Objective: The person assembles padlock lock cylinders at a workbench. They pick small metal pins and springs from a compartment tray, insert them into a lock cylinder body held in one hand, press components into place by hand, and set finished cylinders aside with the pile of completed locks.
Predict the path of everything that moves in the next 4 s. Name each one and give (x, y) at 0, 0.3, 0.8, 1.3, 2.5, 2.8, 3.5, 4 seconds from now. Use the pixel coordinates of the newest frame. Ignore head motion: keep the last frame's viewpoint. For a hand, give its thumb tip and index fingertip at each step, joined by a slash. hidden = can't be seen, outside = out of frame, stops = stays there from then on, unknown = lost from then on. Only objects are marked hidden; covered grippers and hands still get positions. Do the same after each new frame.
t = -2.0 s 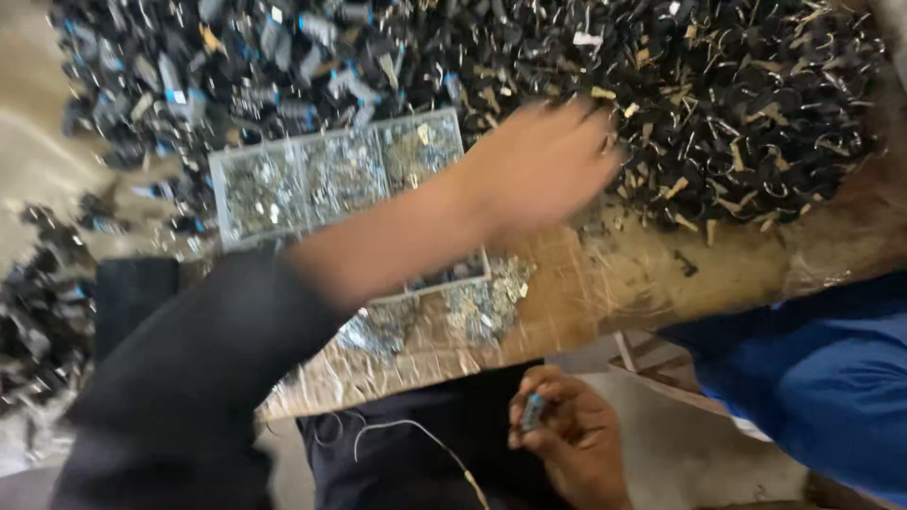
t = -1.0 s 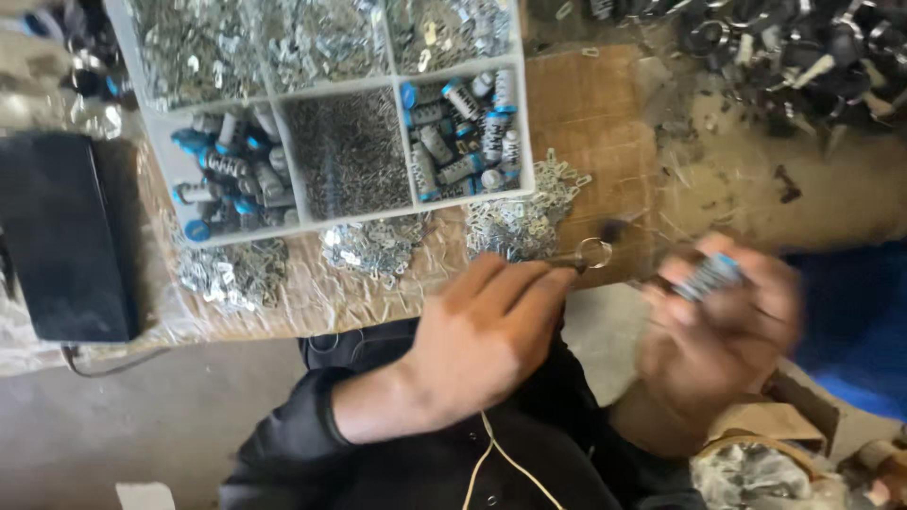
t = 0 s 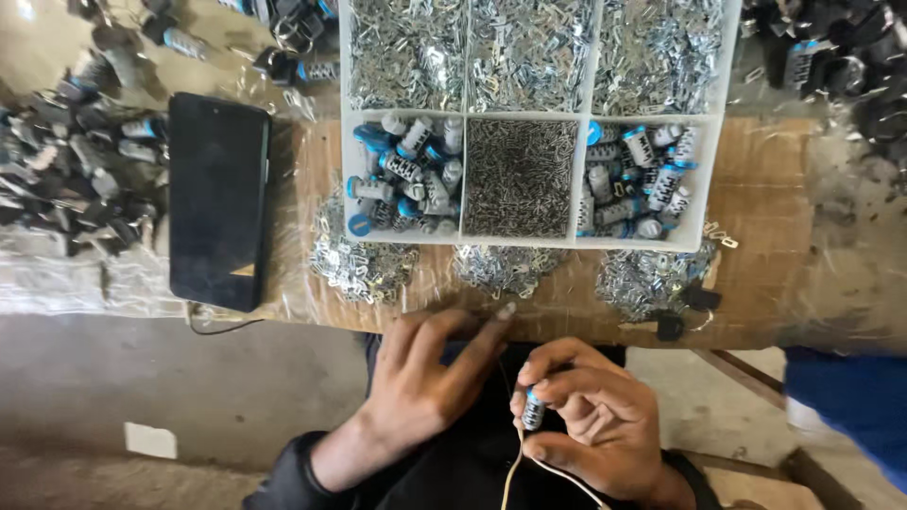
grey lock cylinder with blue cap: (534, 409) (558, 392) (570, 398) (545, 374) (481, 426) (517, 388) (509, 402) (558, 399)
left hand: (486, 347)/(499, 311) (477, 346)/(494, 305) (493, 370)/(524, 325) (522, 386)/(525, 374) (465, 424)/(458, 378) (460, 345)/(425, 286) (405, 352)/(417, 340) (552, 400)/(564, 393)
right hand: (533, 444)/(541, 393) (551, 428)/(567, 375) (565, 430)/(584, 375) (543, 408)/(552, 360) (492, 442)/(478, 404) (523, 417)/(521, 366) (513, 429)/(514, 377) (554, 427)/(567, 380)

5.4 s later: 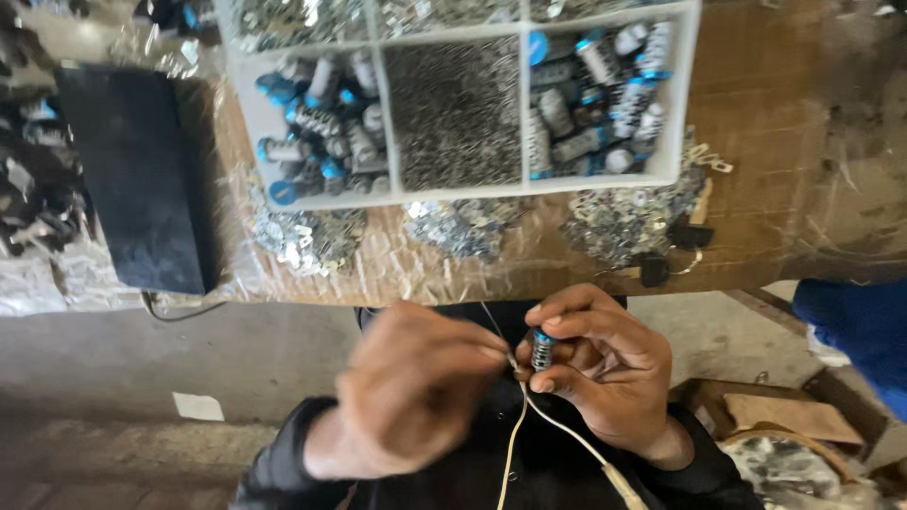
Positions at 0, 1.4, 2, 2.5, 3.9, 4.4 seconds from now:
grey lock cylinder with blue cap: (543, 350) (508, 348) (508, 330) (479, 385) (464, 388) (549, 349)
left hand: (474, 349)/(484, 344) (398, 311)/(383, 266) (425, 341)/(407, 336) (452, 383)/(460, 354) (465, 391)/(450, 346) (441, 323)/(449, 316)
right hand: (544, 377)/(549, 325) (505, 372)/(506, 331) (510, 349)/(512, 302) (490, 384)/(476, 359) (477, 401)/(463, 363) (546, 368)/(554, 325)

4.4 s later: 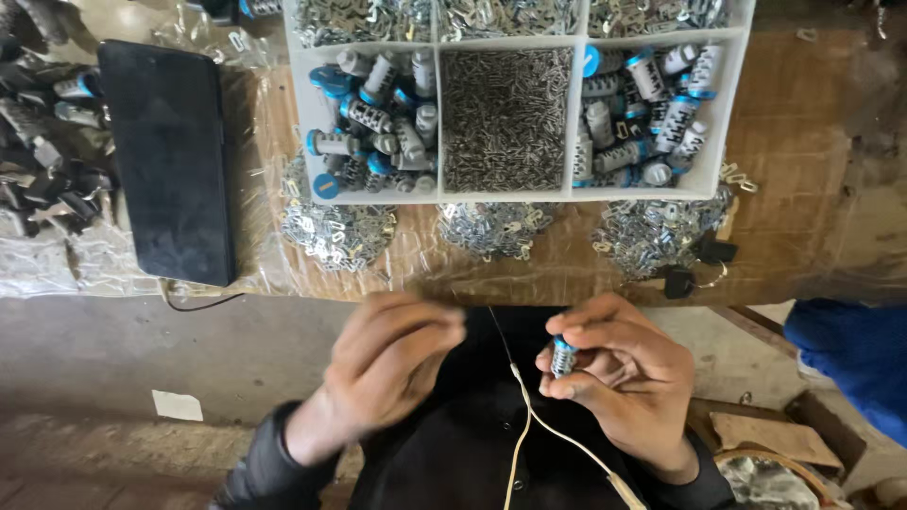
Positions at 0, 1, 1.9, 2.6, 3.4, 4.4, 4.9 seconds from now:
grey lock cylinder with blue cap: (563, 357) (783, 362) hidden hidden hidden hidden hidden
grey lock cylinder with blue cap: hidden hidden hidden hidden (597, 62) (579, 111) (570, 128)
left hand: (459, 327)/(471, 319) (656, 301)/(687, 260) (447, 293)/(458, 273) (485, 158)/(499, 128) (514, 138)/(526, 108) (550, 133)/(542, 111) (546, 137)/(531, 115)
right hand: (559, 376)/(569, 334) (779, 370)/(795, 357) (603, 260)/(637, 192) (596, 177)/(600, 141) (615, 76)/(595, 19) (583, 142)/(596, 82) (572, 151)/(585, 106)

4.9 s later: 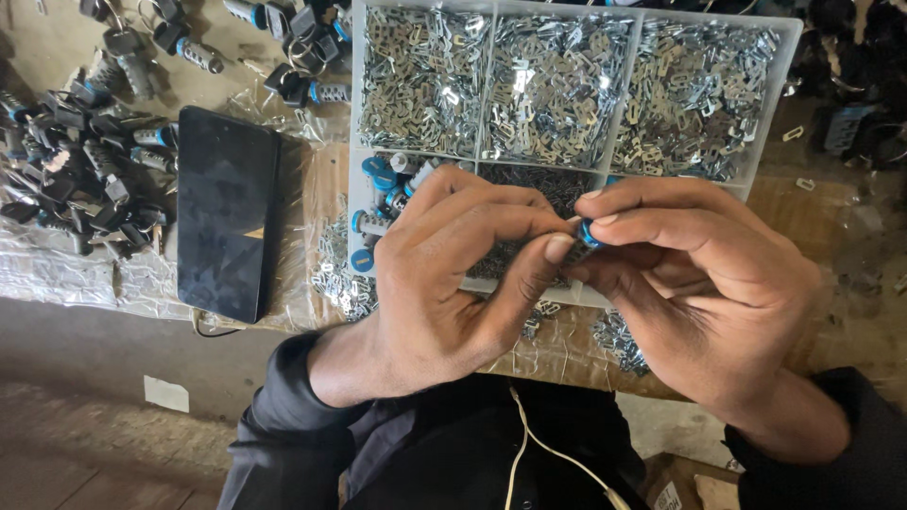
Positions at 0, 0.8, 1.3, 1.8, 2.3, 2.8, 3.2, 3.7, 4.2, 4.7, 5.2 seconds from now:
grey lock cylinder with blue cap: (585, 237) (579, 235) (583, 231) (602, 219) (584, 238) (622, 194) (593, 225) (611, 206) (596, 231) (595, 240) (579, 237)
left hand: (563, 245)/(552, 225) (557, 241)/(552, 225) (554, 245)/(555, 224) (556, 246)/(561, 216) (538, 253)/(549, 238) (569, 222)/(563, 205) (562, 252)/(560, 232) (561, 232)/(556, 213) (555, 247)/(540, 229) (555, 251)/(530, 238) (561, 263)/(538, 225)
right hand: (585, 255)/(601, 222) (584, 255)/(598, 225) (592, 244)/(603, 219) (605, 231)/(620, 194) (591, 249)/(607, 216) (609, 226)/(638, 166) (590, 242)/(607, 205) (603, 230)/(627, 180) (587, 249)/(611, 216) (584, 253)/(610, 224) (584, 243)/(596, 224)

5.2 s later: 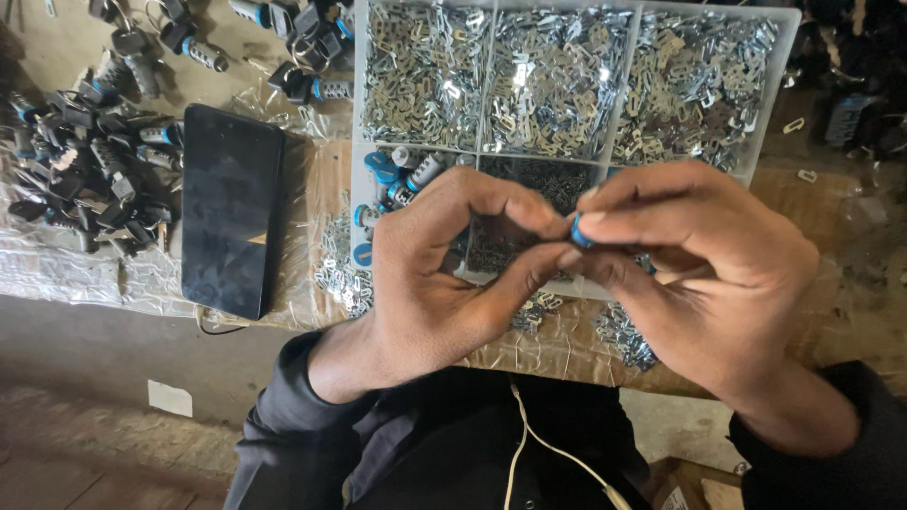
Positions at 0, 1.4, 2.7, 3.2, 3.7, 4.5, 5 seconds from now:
grey lock cylinder with blue cap: (581, 231) (596, 222) (593, 239) (617, 199) (603, 231) (601, 227) (617, 187)
left hand: (563, 256)/(540, 218) (552, 236)/(559, 214) (564, 254)/(538, 231) (564, 218)/(560, 183) (569, 239)/(542, 203) (563, 230)/(555, 205) (559, 229)/(565, 197)
right hand: (586, 237)/(597, 217) (589, 241)/(612, 204) (585, 248)/(605, 227) (607, 228)/(630, 181) (590, 246)/(615, 218) (588, 239)/(610, 207) (606, 221)/(635, 166)

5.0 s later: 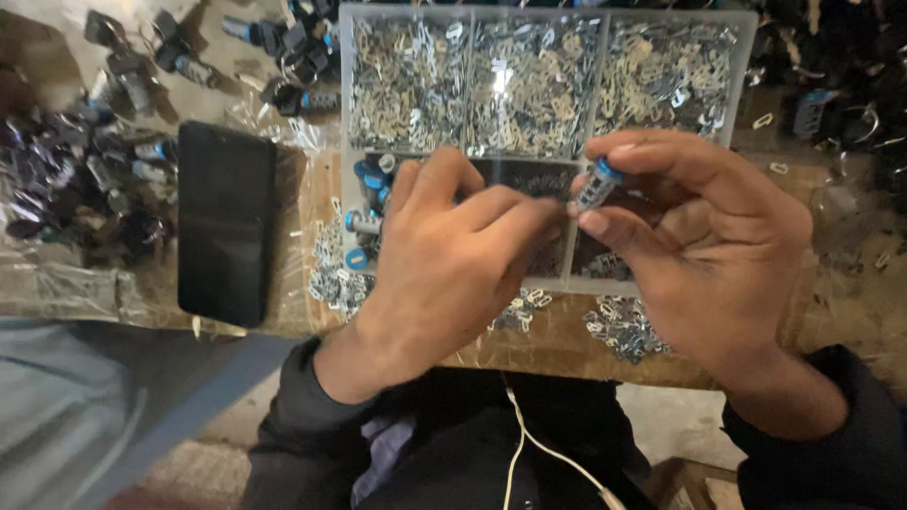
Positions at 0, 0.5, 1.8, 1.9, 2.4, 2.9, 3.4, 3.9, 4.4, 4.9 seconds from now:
grey lock cylinder with blue cap: (598, 186) (579, 221) (674, 416) (681, 410) (835, 409) (729, 389) (609, 455) (566, 420) (536, 450) (578, 428)
black-headed keys on a ring: hidden hidden hidden (441, 403) (760, 370) (673, 357) stops
left hand: (545, 228)/(549, 197) (541, 239)/(522, 209) (598, 277)/(701, 236) (420, 337)/(437, 290) (666, 393)/(715, 345) (497, 371)/(512, 346) (572, 371)/(570, 327) (509, 406)/(516, 408) (523, 457)/(547, 425) (510, 385)/(536, 363)
right hand: (589, 219)/(613, 164) (576, 243)/(594, 208) (650, 440)/(703, 419) (656, 430)/(704, 412) (793, 420)/(896, 413) (699, 416)/(764, 385) (591, 486)/(624, 445) (557, 446)/(577, 403) (551, 476)/(552, 445) (567, 453)/(593, 406)

